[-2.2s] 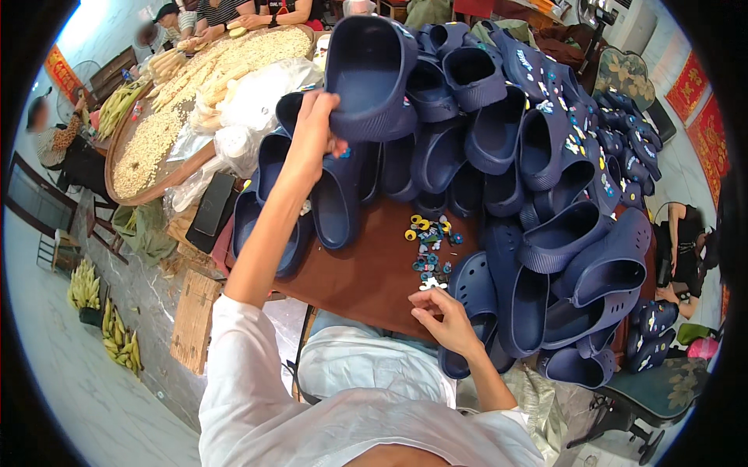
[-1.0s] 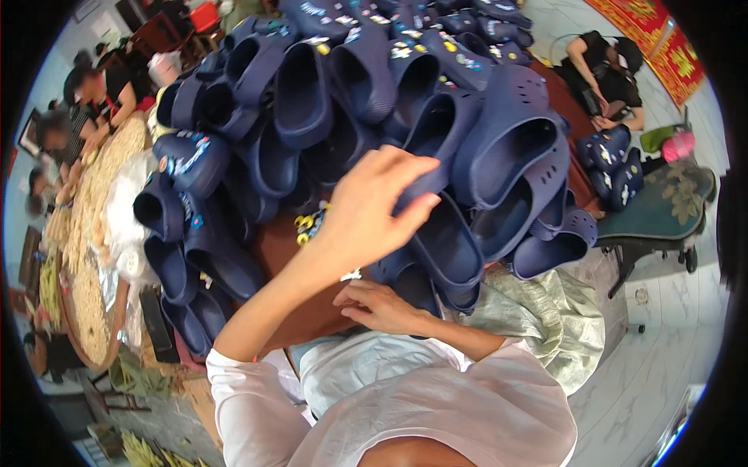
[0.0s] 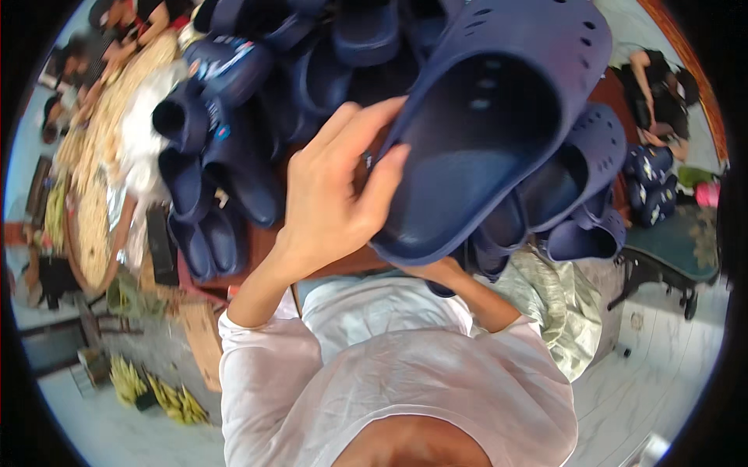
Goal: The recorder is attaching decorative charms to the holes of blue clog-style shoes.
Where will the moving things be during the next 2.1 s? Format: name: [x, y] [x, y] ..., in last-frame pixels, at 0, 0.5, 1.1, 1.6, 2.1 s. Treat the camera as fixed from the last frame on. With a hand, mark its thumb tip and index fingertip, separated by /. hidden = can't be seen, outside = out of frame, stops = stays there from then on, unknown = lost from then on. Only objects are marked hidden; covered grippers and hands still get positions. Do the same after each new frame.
navy clog with holes: [491, 123] [319, 255] [327, 241] [331, 239] [321, 236]
left hand: [390, 155]/[395, 113] [295, 302]/[287, 285] [310, 285]/[298, 266] [325, 287]/[307, 267] [343, 279]/[333, 255]
right hand: [372, 243]/[366, 227] [379, 225]/[374, 207] [367, 183]/[357, 160] [352, 169]/[333, 149] [371, 156]/[369, 139]

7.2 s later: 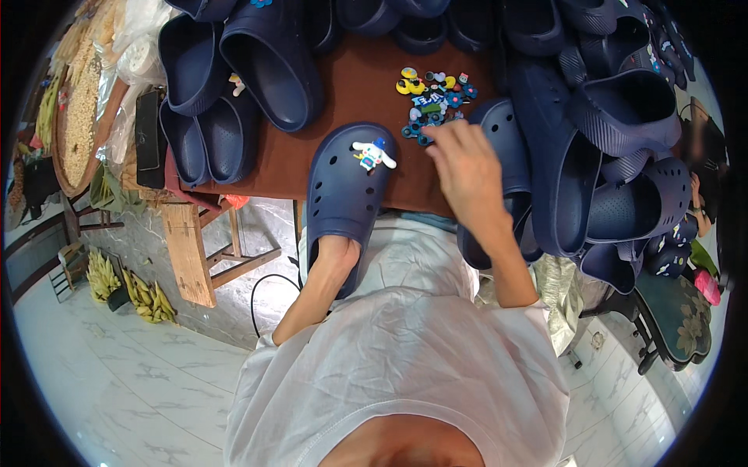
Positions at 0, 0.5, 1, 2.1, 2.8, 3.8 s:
navy clog with holes: [348, 198] [361, 183] [362, 175] [350, 178] [358, 178] [361, 179]
white cartoon dog charm: [374, 154] [388, 130] stops
left hand: [340, 176]/[349, 165] [348, 164]/[357, 154] [351, 161]/[359, 151] [344, 183]/[350, 171] [350, 185]/[355, 173] [359, 199]/[365, 186]
right hand: [429, 154]/[426, 133] [455, 138]/[446, 128] [425, 161]/[419, 151] [390, 171]/[391, 163] [390, 166]/[390, 158] [396, 178]/[388, 160]

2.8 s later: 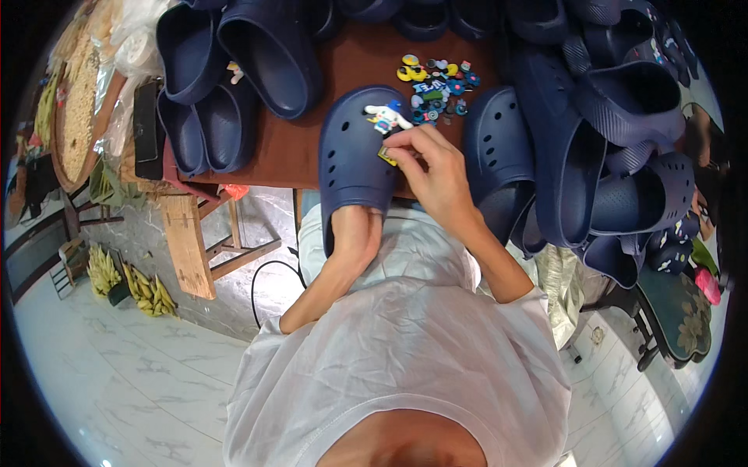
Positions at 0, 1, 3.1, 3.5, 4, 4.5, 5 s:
navy clog with holes: [359, 166] [362, 167] [361, 156] [360, 158] [365, 161] [359, 154] [362, 147]
white cartoon dog charm: [387, 118] [392, 117] [390, 103] [393, 105] [403, 108] [391, 102] [390, 102]
yellow and black square charm: [387, 155] [387, 151] [390, 137] [392, 139] [398, 143] [390, 136] [389, 136]
left hand: [350, 173]/[356, 161] [360, 187]/[366, 174] [366, 170]/[371, 159] [365, 175]/[376, 172] [369, 187]/[383, 183] [354, 182]/[363, 168] [332, 175]/[350, 165]
right hand: [391, 153]/[391, 144] [398, 165]/[389, 147] [411, 160]/[405, 151] [400, 159]/[401, 151] [398, 161]/[407, 158] [394, 165]/[394, 151] [448, 101]/[442, 85]

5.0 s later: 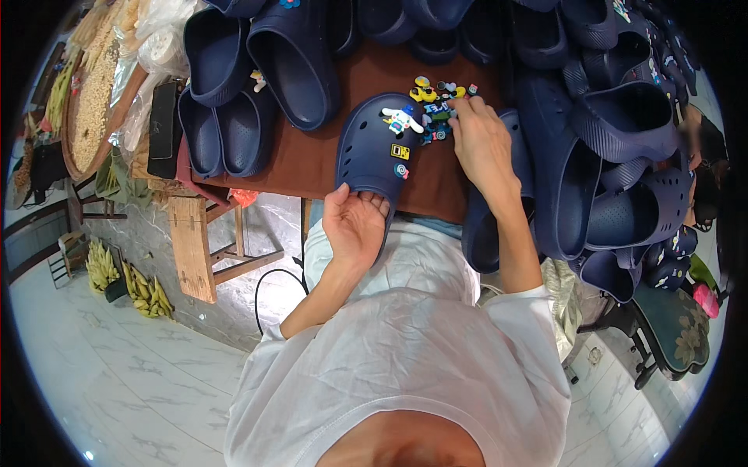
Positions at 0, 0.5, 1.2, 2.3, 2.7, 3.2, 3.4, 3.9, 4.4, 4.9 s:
navy clog with holes: [374, 161] [372, 164] [358, 175] [360, 188] [360, 187] [363, 188] [365, 188] [366, 189] [371, 198] [372, 202]
white cartoon dog charm: [402, 120] [409, 130] [412, 136] [444, 178] [441, 184] [444, 184] [442, 184] [440, 181] [436, 177] [433, 173]
yellow and black square charm: [400, 152] [404, 164] [403, 168] [424, 192] [421, 197] [420, 205] [420, 205] [420, 201] [420, 207] [415, 209]
small round blue charm: [401, 172] [402, 184] [399, 187] [412, 209] [409, 213] [409, 215] [409, 216] [408, 217] [410, 224] [406, 226]
blue Alice banner charm: hidden hidden hidden [411, 131] [418, 149] [415, 157] [413, 157] [407, 154] [411, 161] [402, 163]
left hand: [344, 186]/[362, 177] [347, 193]/[363, 172] [348, 192]/[356, 164] [364, 186]/[381, 167] [366, 187]/[380, 171] [370, 202]/[383, 179] [370, 205]/[381, 181] [366, 202]/[376, 176] [364, 208]/[375, 184] [358, 210]/[369, 187]
right hand: [455, 121]/[450, 107] [458, 120]/[447, 108] [446, 137]/[450, 120] [425, 155]/[430, 139] [429, 155]/[427, 140] [426, 155]/[428, 132] [423, 157]/[424, 130] [416, 155]/[419, 131] [411, 167]/[418, 144] [428, 179]/[433, 160]

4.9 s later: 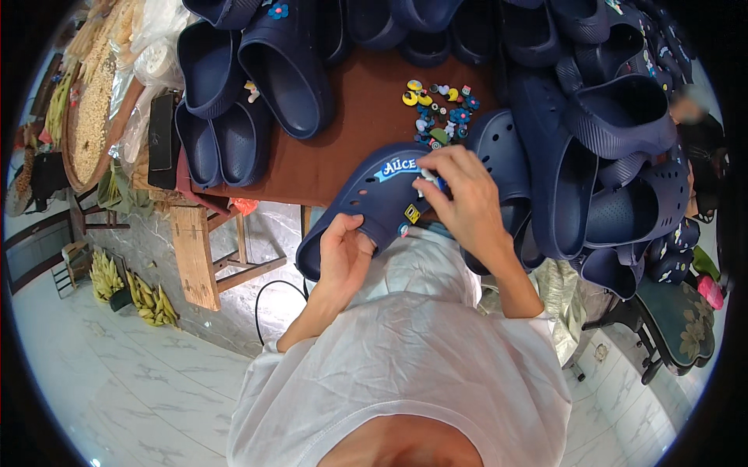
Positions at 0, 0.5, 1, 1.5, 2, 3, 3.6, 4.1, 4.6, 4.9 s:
navy clog with holes: [369, 208] [369, 209] [372, 210] [367, 209] [374, 207] [379, 209] [377, 224] [378, 220] [379, 211] [378, 211]
white cartoon dog charm: [429, 176] [423, 190] [434, 191] [444, 201] [444, 206] [445, 214] [446, 236] [446, 232] [448, 223] [448, 223]
yellow and black square charm: [411, 214] [403, 216] [414, 217] [423, 224] [421, 227] [419, 234] [418, 251] [419, 247] [420, 239] [419, 239]
small round blue charm: [403, 230] [394, 234] [406, 233] hidden hidden [407, 246] hidden hidden hidden hidden
blue Alice banner charm: [397, 168] [390, 171] [403, 170] [414, 176] [417, 181] [422, 191] [430, 212] [430, 207] [430, 196] [431, 196]
green charm: [439, 137] [439, 137] [432, 152] [422, 172] [389, 206] [446, 132] [441, 145] [436, 155] stops
left hand: [355, 216]/[366, 193] [342, 208]/[358, 193] [355, 203]/[371, 193] [365, 203]/[384, 194] [365, 204]/[393, 194] [358, 215]/[375, 205] [367, 225]/[382, 218] [366, 219]/[382, 211] [364, 210]/[381, 202] [365, 209]/[381, 203]
right hand: [424, 183]/[427, 164] [450, 140]/[447, 126] [441, 146]/[442, 134] [431, 173]/[435, 166] [393, 202]/[395, 197] [452, 130]/[451, 124] [434, 159]/[437, 144] [475, 135]/[476, 125] [458, 139]/[459, 125] [458, 136]/[456, 125]

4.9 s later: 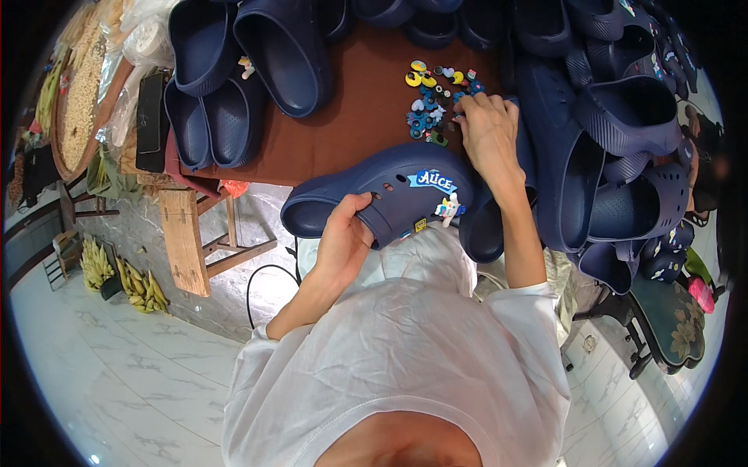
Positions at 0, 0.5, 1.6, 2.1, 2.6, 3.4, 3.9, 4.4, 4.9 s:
navy clog with holes: [378, 195] [379, 194] [374, 190] [364, 189] [360, 192] [364, 193] [365, 190] [365, 197] [363, 201]
white cartoon dog charm: [450, 209] [451, 207] [450, 203] [448, 208] [446, 212] [450, 211] [451, 208] [437, 222] [439, 224]
blue Alice banner charm: [432, 181] [433, 177] [434, 172] hidden hidden hidden [443, 179] [429, 192] [421, 194]
yellow bottle charm: hidden hidden [451, 128] [402, 172] [415, 174] [419, 182] [411, 175] [397, 185] [405, 188]
left hand: [363, 193]/[380, 186] [364, 188]/[381, 182] [368, 181]/[389, 168] [370, 181]/[389, 171] [383, 190]/[399, 178] [395, 204]/[401, 177] [383, 191]/[398, 175] [364, 195]/[379, 188] [371, 196]/[384, 187]
right hand: [461, 121]/[459, 109] [447, 130]/[444, 113] [463, 130]/[460, 118] [420, 172]/[417, 162] [425, 178]/[430, 171] [426, 181]/[428, 147] [444, 153]/[440, 138] [458, 137]/[460, 129] [412, 169]/[415, 157]

